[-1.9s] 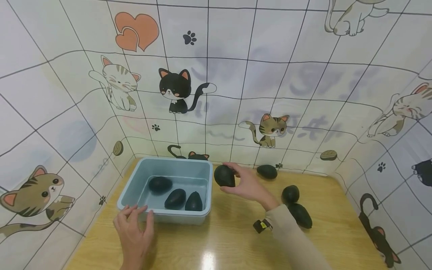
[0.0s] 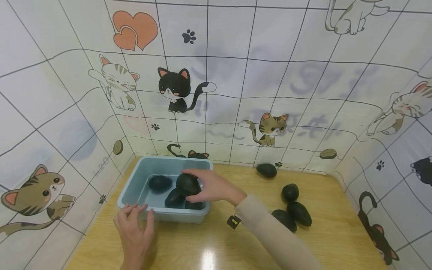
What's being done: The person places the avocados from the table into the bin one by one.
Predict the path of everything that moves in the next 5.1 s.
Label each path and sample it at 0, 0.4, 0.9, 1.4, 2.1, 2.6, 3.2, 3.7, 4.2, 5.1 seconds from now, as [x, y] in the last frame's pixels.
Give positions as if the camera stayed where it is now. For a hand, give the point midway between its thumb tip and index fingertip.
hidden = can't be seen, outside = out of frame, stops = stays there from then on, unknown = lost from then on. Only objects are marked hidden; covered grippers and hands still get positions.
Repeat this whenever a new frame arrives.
dark green avocado: [188, 184] [171, 187] stops
right hand: [186, 185] [185, 187] [193, 184] [203, 183] [215, 184] [221, 186] [229, 189] [233, 189] [237, 190] [248, 195]

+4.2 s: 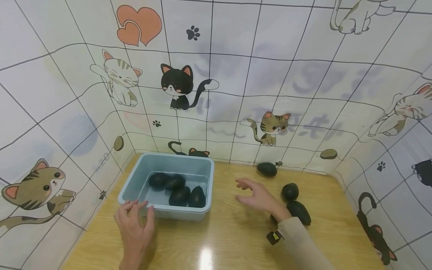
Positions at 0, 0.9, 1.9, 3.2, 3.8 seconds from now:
right hand: [238, 189] [249, 194] [256, 197] [271, 207] [276, 214]

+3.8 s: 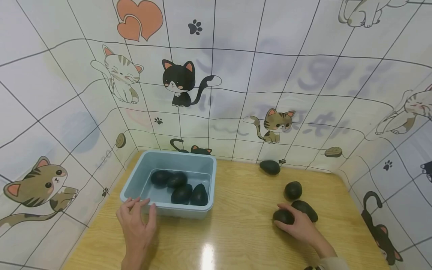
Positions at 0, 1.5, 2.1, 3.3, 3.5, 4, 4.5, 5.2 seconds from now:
dark green avocado: [284, 218] [278, 209] [272, 197] [247, 174] [242, 172] [227, 170] [213, 174] [190, 181]
right hand: [279, 213] [274, 207] [268, 195] [243, 174] [237, 172] [223, 171] [209, 175] [190, 182]

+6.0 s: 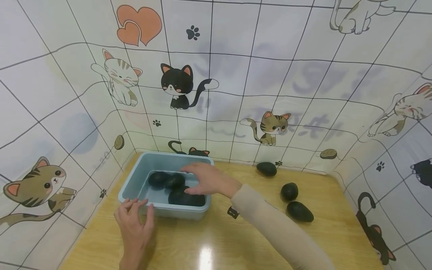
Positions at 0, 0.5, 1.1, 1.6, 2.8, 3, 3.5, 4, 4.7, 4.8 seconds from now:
right hand: [185, 181] [196, 178] [206, 174] [211, 171] [223, 171] [225, 171] [229, 171] [237, 170] [249, 167] [252, 166]

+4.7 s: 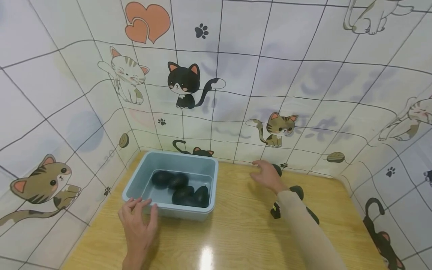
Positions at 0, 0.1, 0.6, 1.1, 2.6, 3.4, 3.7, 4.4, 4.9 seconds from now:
dark green avocado: [273, 170] [273, 170] [273, 170] [270, 170] [268, 172] [253, 171] [248, 172] [238, 174] [233, 175]
right hand: [254, 168] [257, 168] [266, 168] [274, 168] [270, 172] [254, 170] [248, 171] [239, 174] [233, 175]

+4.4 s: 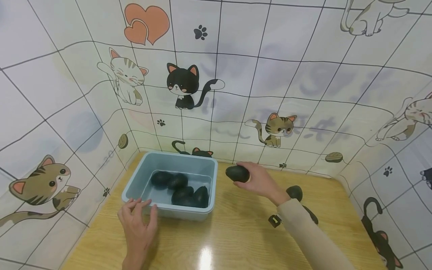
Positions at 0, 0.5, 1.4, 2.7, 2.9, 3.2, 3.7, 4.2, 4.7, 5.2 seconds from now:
dark green avocado: [238, 174] [232, 175] [218, 176] [195, 174] [194, 183] stops
right hand: [238, 174] [233, 175] [218, 176] [195, 174] [194, 172] [199, 172] [213, 170] [226, 168] [235, 170] [246, 174]

